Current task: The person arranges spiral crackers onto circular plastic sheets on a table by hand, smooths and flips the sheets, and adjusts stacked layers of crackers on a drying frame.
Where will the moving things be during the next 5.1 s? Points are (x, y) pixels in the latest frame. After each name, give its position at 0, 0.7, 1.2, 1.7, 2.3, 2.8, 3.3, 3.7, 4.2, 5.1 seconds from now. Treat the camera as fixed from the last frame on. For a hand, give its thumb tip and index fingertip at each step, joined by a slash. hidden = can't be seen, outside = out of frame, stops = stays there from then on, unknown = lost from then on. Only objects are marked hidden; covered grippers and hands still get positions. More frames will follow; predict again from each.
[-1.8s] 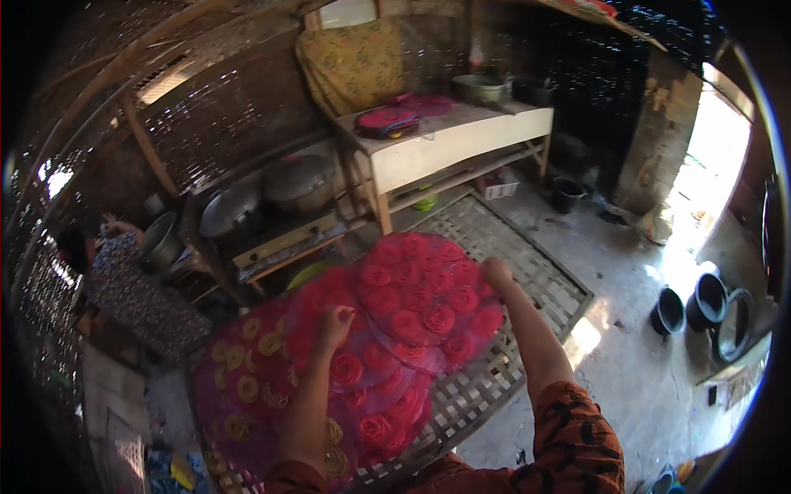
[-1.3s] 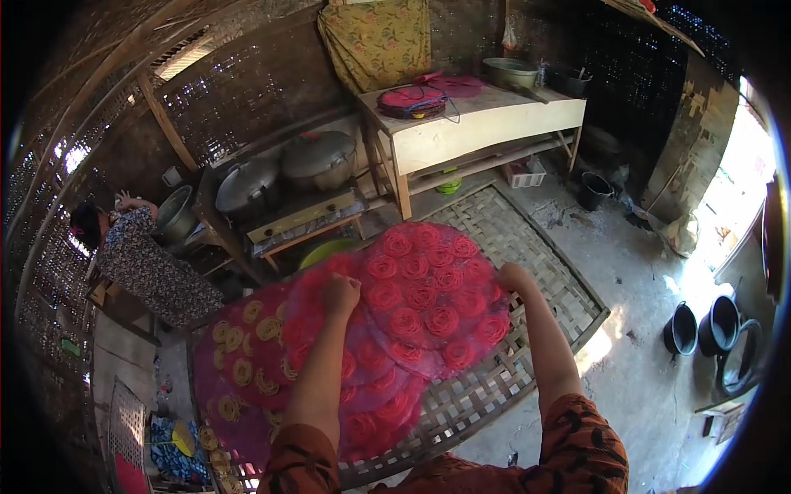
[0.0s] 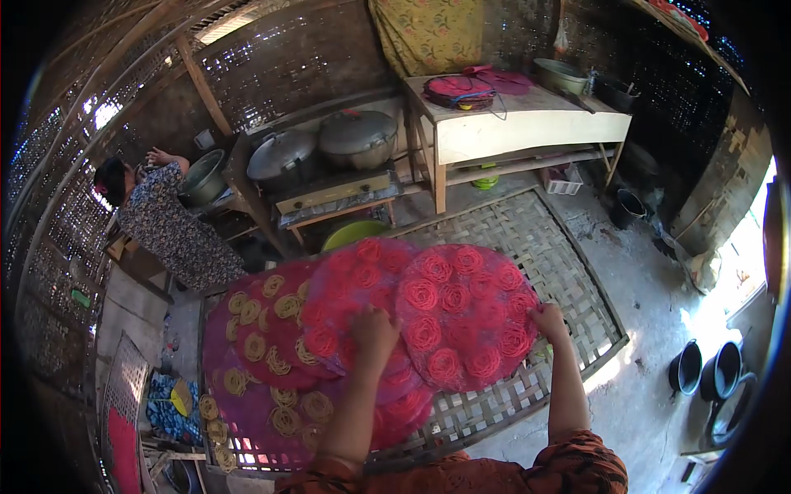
pink round mesh sheet: (467, 316) (469, 330) (230, 492) outside (119, 459) (128, 452) stops
pink spiral cracker: hidden hidden hidden hidden hidden (116, 432) (117, 433) (115, 430) (111, 416) (103, 416)
pink spiral cracker: hidden hidden hidden hidden hidden (117, 440) (117, 440) (117, 440) (117, 440) (95, 415)
left hand: (396, 319)/(383, 319) (394, 319)/(381, 310) (163, 492)/(157, 489) unknown
right hand: (529, 311)/(538, 314) (529, 303)/(521, 292) (225, 490)/(223, 484) (122, 469)/(124, 468) (94, 430)/(96, 432) (115, 427)/(116, 427) (117, 436)/(115, 433) (111, 426)/(113, 428) (106, 411)/(105, 405) (92, 413)/(93, 413)

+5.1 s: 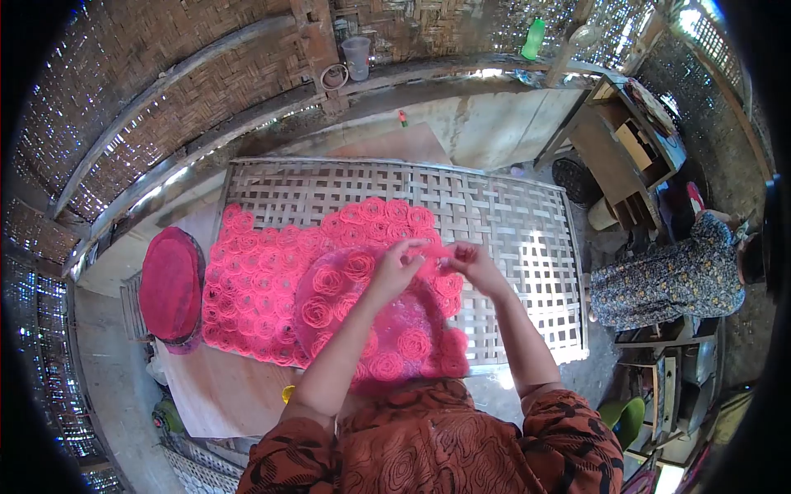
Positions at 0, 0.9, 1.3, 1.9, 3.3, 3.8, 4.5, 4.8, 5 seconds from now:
pink spiral cracker: (429, 252) (444, 262) hidden hidden hidden hidden hidden hidden hidden
pink spiral cracker: hidden (395, 282) (403, 252) (453, 236) hidden (445, 241) hidden hidden hidden
pink spiral cracker: hidden hidden hidden (359, 264) (359, 264) (350, 265) (461, 322) hidden hidden
pink spiral cracker: hidden hidden hidden (329, 278) (329, 278) (323, 275) (358, 301) (446, 328) (483, 301)
left hand: (421, 259)/(419, 247) (380, 305)/(379, 297) (354, 250)/(357, 248) (320, 242)/(322, 240) (314, 279)/(315, 275) (336, 285)/(332, 281) (341, 293)/(345, 287) (427, 317)/(433, 312) (408, 313)/(410, 302)
right hand: (445, 262)/(440, 256) (404, 290)/(402, 282) (410, 240)/(408, 241) (457, 217)/(452, 217) (441, 220)/(436, 214) (357, 276)/(357, 268) (472, 317)/(473, 303) (464, 317)/(458, 307) (482, 295)/(480, 290)

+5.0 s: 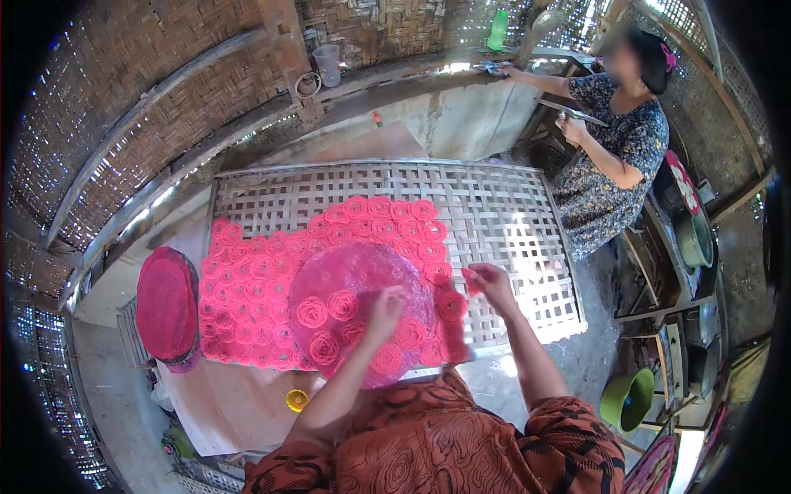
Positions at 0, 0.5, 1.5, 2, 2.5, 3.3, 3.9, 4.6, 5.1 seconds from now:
pink spiral cracker: (410, 333) (410, 333) (473, 344) (480, 355) hidden hidden hidden hidden hidden
pink spiral cracker: (356, 335) (359, 335) (354, 321) (457, 334) (457, 309) (455, 309) hidden hidden hidden
pink spiral cracker: (387, 358) (387, 358) (387, 358) (387, 358) (387, 358) (386, 354) (483, 300) hidden hidden
pink spiral cracker: (349, 370) (349, 370) (349, 370) (349, 370) (349, 369) (349, 368) (337, 367) (451, 316) (484, 282)
left hand: (400, 299)/(401, 290) (347, 336)/(347, 331) (345, 322)/(348, 320) (434, 331)/(441, 324) (362, 371)/(359, 362) (363, 383)/(356, 374) (325, 373)/(322, 370) (439, 320)/(435, 312) (362, 313)/(357, 302)
right hand: (470, 275)/(468, 270) (431, 316)/(430, 304) (484, 340)/(487, 324) (471, 334)/(466, 323) (472, 326)/(464, 315) (392, 369)/(391, 354) (487, 293)/(486, 290) (470, 314)/(465, 309) (492, 275)/(489, 271)

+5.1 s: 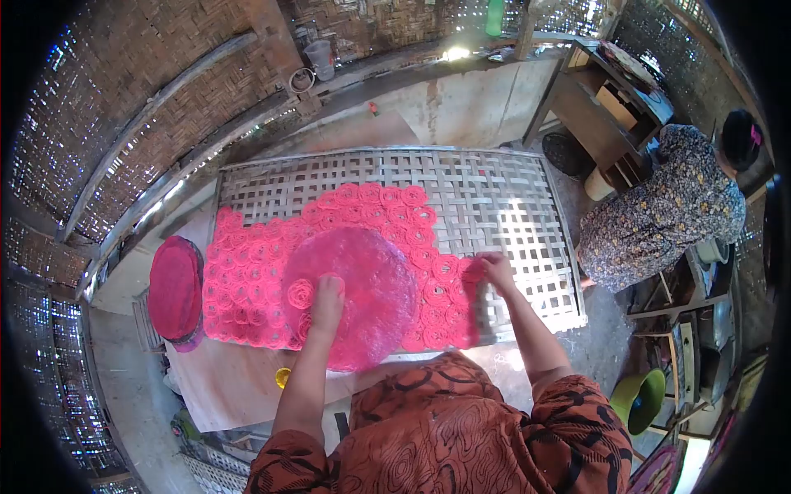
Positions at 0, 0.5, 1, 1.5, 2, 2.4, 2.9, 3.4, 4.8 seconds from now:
pink round mesh sheet: (350, 296) (350, 296) (350, 296) (350, 296) (350, 296) (350, 296) (350, 296) (350, 296) (304, 295)
pink spiral cracker: (331, 287) (325, 293) (391, 239) (436, 243) (446, 245) hidden hidden hidden hidden
pink spiral cracker: (300, 294) (299, 294) (275, 296) (359, 294) (469, 240) (463, 249) (463, 249) hidden hidden
pink spiral cracker: (304, 327) (304, 327) (304, 327) (304, 327) (310, 324) (310, 328) (388, 280) (442, 223) hidden
left hand: (343, 293)/(338, 282) (308, 307)/(300, 297) (259, 303)/(260, 298) (345, 285)/(347, 279) (312, 323)/(301, 311) (302, 325)/(298, 325) (359, 335)/(352, 321) (390, 348)/(384, 336) (252, 309)/(260, 301)
right hand: (478, 260)/(476, 256) (323, 302)/(323, 297) (396, 233)/(394, 227) (440, 245)/(441, 229) (471, 234)/(467, 225) (433, 263)/(434, 249) (396, 282)/(389, 275) (451, 214)/(447, 204) (432, 299)/(425, 289)

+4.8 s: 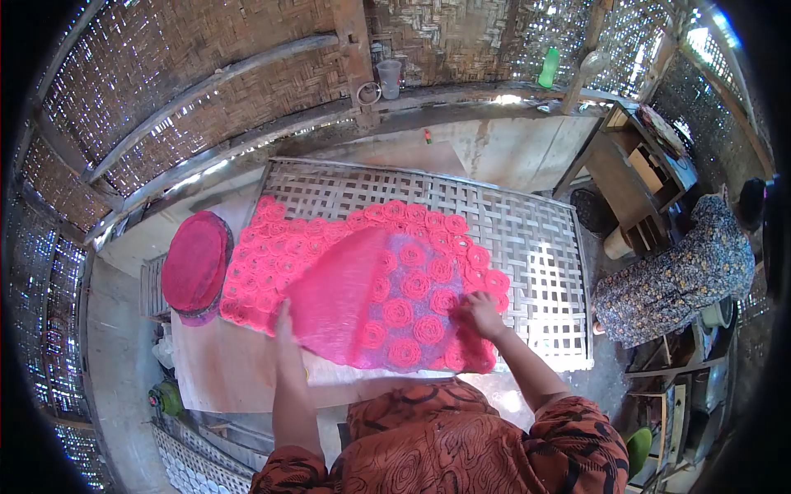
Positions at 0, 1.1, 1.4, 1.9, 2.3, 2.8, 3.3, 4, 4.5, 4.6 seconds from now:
pink round mesh sheet: (334, 296) (241, 364) stops
pink spiral cracker: (442, 268) (443, 263) (465, 244) (481, 234) (481, 232) hidden hidden hidden hidden hidden
pink spiral cracker: (413, 254) (413, 254) (413, 254) (413, 254) (407, 253) (436, 242) hidden hidden hidden hidden
pink spiral cracker: hidden (382, 261) (382, 261) (382, 261) (382, 261) (384, 258) (335, 244) (495, 254) hidden hidden
pink spiral cracker: hidden (376, 287) (376, 287) (376, 287) (376, 287) (376, 287) (376, 287) (376, 288) (477, 285) (501, 254)
left hand: (284, 298)/(292, 292) (241, 415)/(245, 414) (244, 423)/(246, 423) (261, 376)/(257, 373) (377, 287)/(373, 278) (388, 266)/(384, 261) (322, 241)/(329, 239) (368, 287)/(369, 281) (456, 282)/(457, 278) (446, 285)/(445, 279)
right hand: (462, 321)/(457, 310) (445, 260)/(444, 264) (463, 245)/(474, 233) (488, 228)/(490, 214) (407, 260)/(410, 251) (456, 232)/(453, 232) (435, 246)/(431, 238) (507, 247)/(502, 246) (492, 269)/(486, 266) (504, 248)/(500, 245)

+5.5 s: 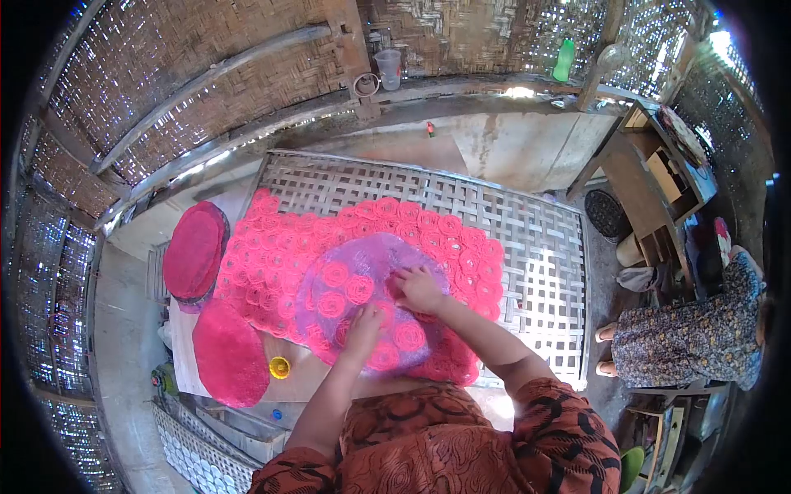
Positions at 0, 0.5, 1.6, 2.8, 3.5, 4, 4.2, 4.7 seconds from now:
pink spiral cracker: (398, 285) (467, 278) hidden hidden hidden hidden hidden hidden
pink spiral cracker: (377, 314) (329, 304) (492, 347) hidden hidden hidden hidden hidden
pink spiral cracker: (427, 308) (427, 308) (427, 308) (490, 304) hidden hidden hidden hidden
pink spiral cracker: (408, 335) (408, 335) (408, 335) (408, 335) (481, 329) (517, 371) (515, 372) hidden
pink spiral cracker: (382, 354) (382, 354) (382, 354) (382, 354) (382, 354) (390, 355) (392, 356) (508, 354)
left hand: (384, 330)/(381, 317) (318, 285)/(320, 280) (445, 331)/(445, 320) (385, 318)/(383, 317) (468, 324)/(469, 322) (386, 353)/(383, 343) (393, 353)/(389, 347) (420, 346)/(415, 332)
right hand: (398, 300)/(399, 287) (473, 274)/(472, 264) (506, 346)/(504, 332) (512, 297)/(512, 296) (498, 334)/(491, 324) (522, 364)/(518, 362) (521, 363)/(520, 358) (519, 350)/(515, 346)

